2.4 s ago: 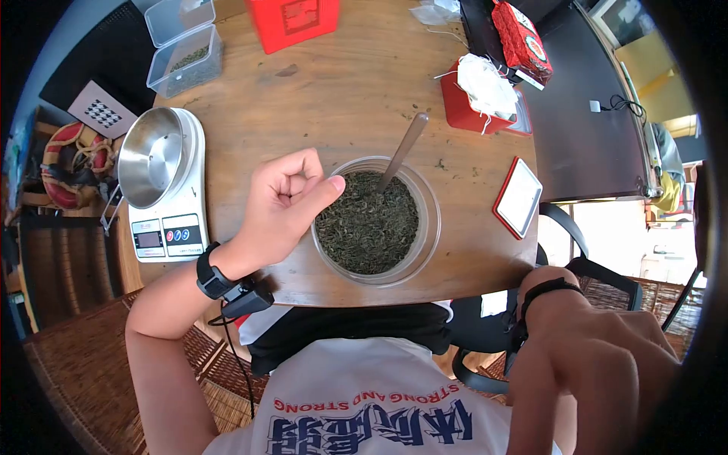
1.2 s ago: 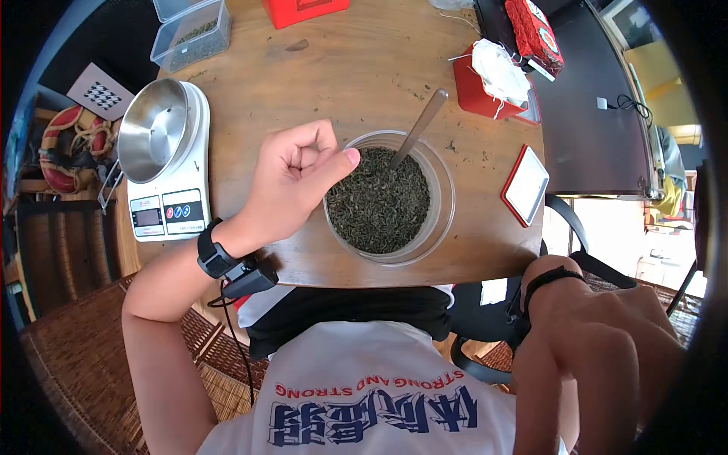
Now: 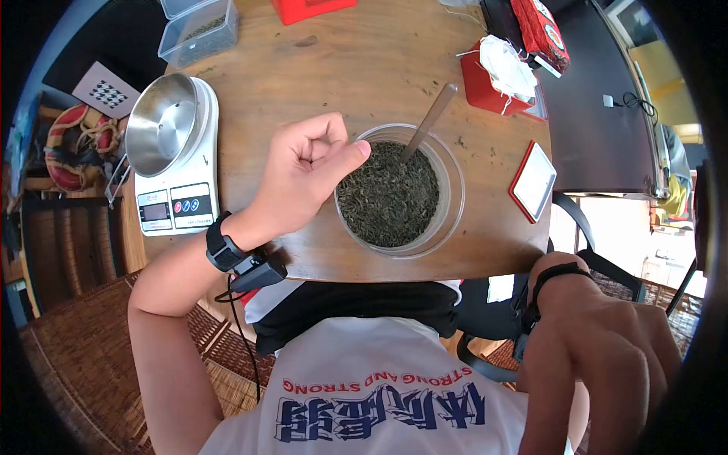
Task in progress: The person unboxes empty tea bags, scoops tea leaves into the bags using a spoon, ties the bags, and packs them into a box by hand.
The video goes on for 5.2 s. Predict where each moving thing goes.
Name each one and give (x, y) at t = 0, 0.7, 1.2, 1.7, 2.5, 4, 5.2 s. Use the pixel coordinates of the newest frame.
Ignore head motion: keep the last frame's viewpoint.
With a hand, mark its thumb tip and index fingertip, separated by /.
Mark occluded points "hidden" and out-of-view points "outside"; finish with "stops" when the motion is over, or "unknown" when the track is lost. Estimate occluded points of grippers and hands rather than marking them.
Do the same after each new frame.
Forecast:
large red square tin: (313, 8) (313, 8) (313, 8) outside (342, 26) (350, 34) (350, 34)
red tin lid with silver inside: (532, 182) (532, 182) (532, 182) (532, 182) (532, 182) (532, 182) (602, 153)
left hand: (366, 147)/(325, 168) (364, 144)/(327, 167) (356, 137)/(333, 167) (349, 129)/(324, 158) (325, 102)/(305, 138) (336, 111)/(310, 144) (313, 88)/(292, 81)
right hand: (614, 232)/(534, 237) (599, 184)/(469, 170) outside outside (403, 29)/(403, 21) (563, 202)/(569, 208) (610, 167)/(604, 153)

